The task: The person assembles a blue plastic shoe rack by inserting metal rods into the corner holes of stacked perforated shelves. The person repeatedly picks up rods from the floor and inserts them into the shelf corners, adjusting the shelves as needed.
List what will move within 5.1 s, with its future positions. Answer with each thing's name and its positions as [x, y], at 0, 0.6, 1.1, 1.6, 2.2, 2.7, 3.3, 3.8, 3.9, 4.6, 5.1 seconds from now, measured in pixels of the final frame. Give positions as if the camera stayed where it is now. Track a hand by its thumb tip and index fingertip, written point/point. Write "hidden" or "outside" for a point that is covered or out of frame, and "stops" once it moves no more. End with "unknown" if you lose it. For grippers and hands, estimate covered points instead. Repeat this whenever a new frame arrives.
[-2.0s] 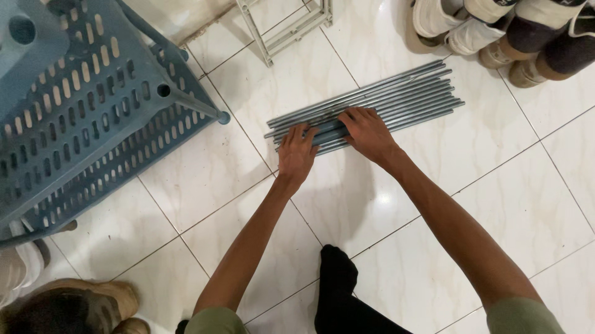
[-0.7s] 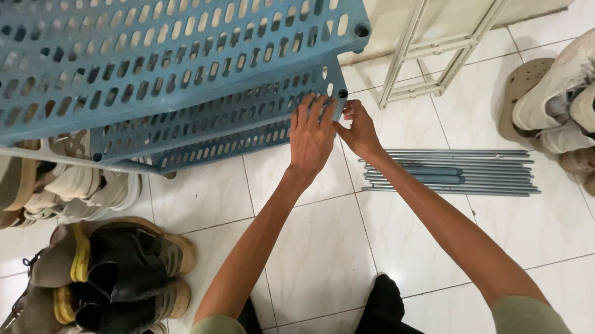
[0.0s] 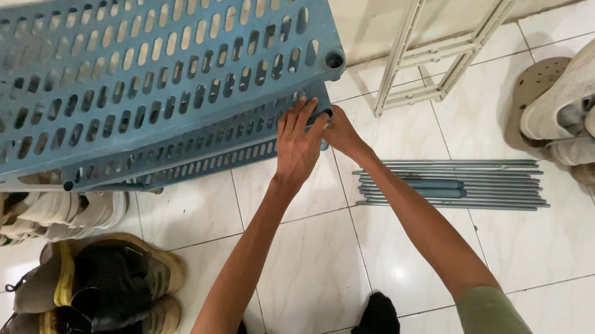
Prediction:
right hand: [313, 123]/[308, 117] [305, 117]/[308, 108] [311, 121]/[308, 117] [309, 109]/[311, 107] [310, 110]/[307, 107] [313, 110]/[310, 107] [307, 111]/[308, 114] [318, 123]/[311, 114] [322, 125]/[311, 114] [312, 107]/[312, 107] [314, 114]/[311, 113]

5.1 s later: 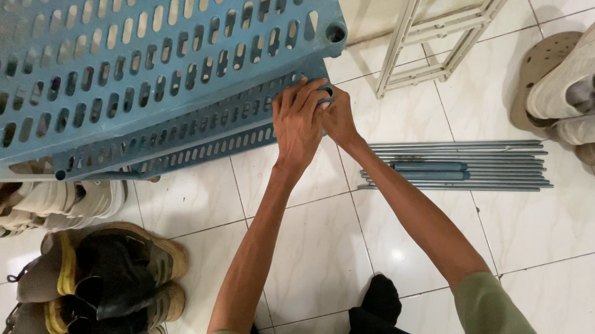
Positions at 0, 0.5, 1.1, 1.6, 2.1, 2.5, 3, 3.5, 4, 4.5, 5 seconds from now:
short blue plastic tube: [326, 108] [326, 108] [330, 108] [332, 110] [335, 113] [335, 111] [336, 113] [334, 113] [333, 113] [332, 111] [339, 110]
left hand: [320, 104]/[325, 98] [319, 103]/[324, 98] [320, 100]/[323, 96] [319, 100]/[323, 94] [317, 149]/[315, 131] [318, 150]/[318, 124] [323, 152]/[319, 122] stops
right hand: [313, 99]/[309, 98] [316, 99]/[315, 103] [318, 104]/[322, 111] [318, 104]/[318, 101] [315, 102]/[317, 93] [314, 107]/[318, 114] [319, 100]/[320, 97] [318, 109]/[316, 118] [317, 110]/[315, 119] [318, 107]/[315, 116] [322, 103]/[320, 112]

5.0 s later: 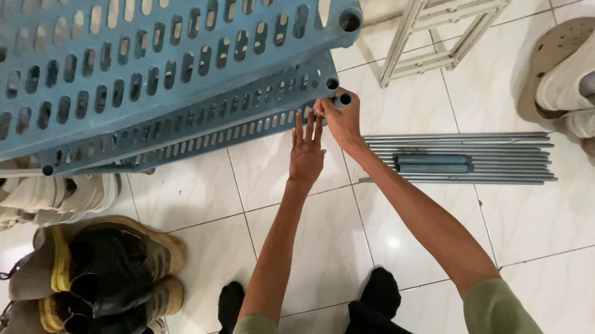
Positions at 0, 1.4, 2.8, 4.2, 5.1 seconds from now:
short blue plastic tube: [340, 104] [447, 127] [444, 154] [429, 169] [429, 169]
short blue plastic tube: [93, 169] [93, 169] [93, 169] hidden [140, 159]
left hand: [325, 151]/[318, 114] [434, 154]/[432, 138] [411, 141]/[414, 126] [62, 199]/[57, 193] [92, 190]/[60, 187]
right hand: [322, 96]/[320, 106] [482, 110]/[469, 112] [441, 141]/[440, 133] [120, 232]/[130, 227] [80, 216]/[60, 201]

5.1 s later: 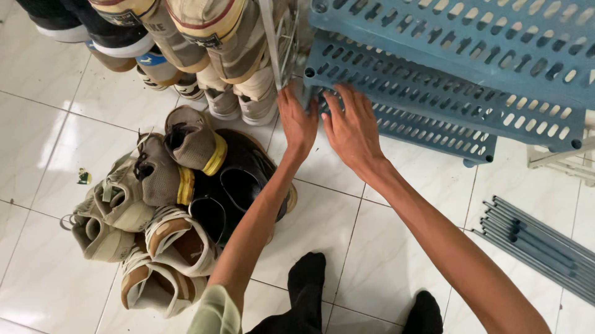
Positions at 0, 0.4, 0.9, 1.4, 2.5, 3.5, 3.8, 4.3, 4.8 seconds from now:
short blue plastic tube: [311, 94] [305, 91] [302, 87] [303, 86] [303, 81] stops
left hand: [313, 99]/[296, 80] [311, 84]/[306, 79] [312, 74]/[313, 84] [318, 76]/[307, 79] [312, 70]/[310, 80] [314, 71]/[309, 74] [315, 72]/[311, 85] [320, 86]/[301, 71] [312, 68]/[311, 75]
right hand: [325, 117]/[328, 95] [320, 94]/[314, 70] [325, 91]/[310, 61] [316, 92]/[311, 61] [320, 95]/[312, 62] [321, 86]/[303, 53] [330, 91]/[305, 55] [317, 85]/[305, 50] [325, 87]/[302, 52]

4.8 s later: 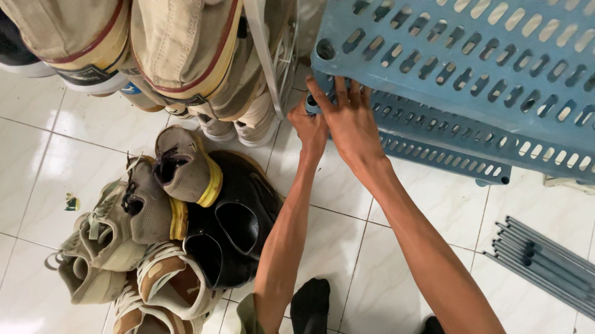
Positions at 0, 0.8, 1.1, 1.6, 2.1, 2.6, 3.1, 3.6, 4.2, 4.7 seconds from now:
short blue plastic tube: [311, 109] [309, 108] [310, 111] [310, 112] [311, 111] [309, 120] [307, 129] stops
left hand: [322, 93]/[320, 100] [321, 94]/[319, 105] [320, 107]/[311, 99] [318, 103]/[318, 104] [320, 113]/[314, 106] [317, 116]/[310, 108] [317, 120]/[305, 109] [322, 130]/[301, 111] [308, 142]/[300, 122] [310, 144]/[304, 130]
right hand: [337, 116]/[313, 80] [334, 118]/[311, 81] [331, 117]/[311, 82] [330, 116]/[311, 82] [330, 118]/[313, 81] [333, 117]/[312, 79] [332, 111]/[310, 78] [326, 117]/[310, 79] [303, 145]/[315, 124] [295, 125]/[289, 124]

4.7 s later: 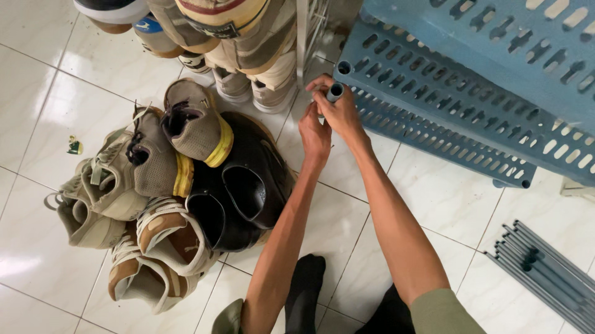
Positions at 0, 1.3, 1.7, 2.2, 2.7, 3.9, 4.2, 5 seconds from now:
short blue plastic tube: [329, 100] [330, 99] [336, 97] [332, 102] [330, 103] [332, 106] [340, 105] [442, 157]
left hand: [328, 117]/[324, 102] [324, 111]/[317, 101] [327, 108]/[323, 100] [328, 112]/[319, 103] [326, 111]/[320, 101] [325, 108]/[322, 98] [329, 115]/[325, 101] [403, 153]/[412, 142]
right hand: [316, 94]/[310, 93] [320, 97]/[310, 97] [328, 83]/[326, 87] [326, 93]/[316, 85] [327, 86]/[323, 86] [325, 94]/[334, 103] [336, 97]/[338, 105] [424, 155]/[422, 171]

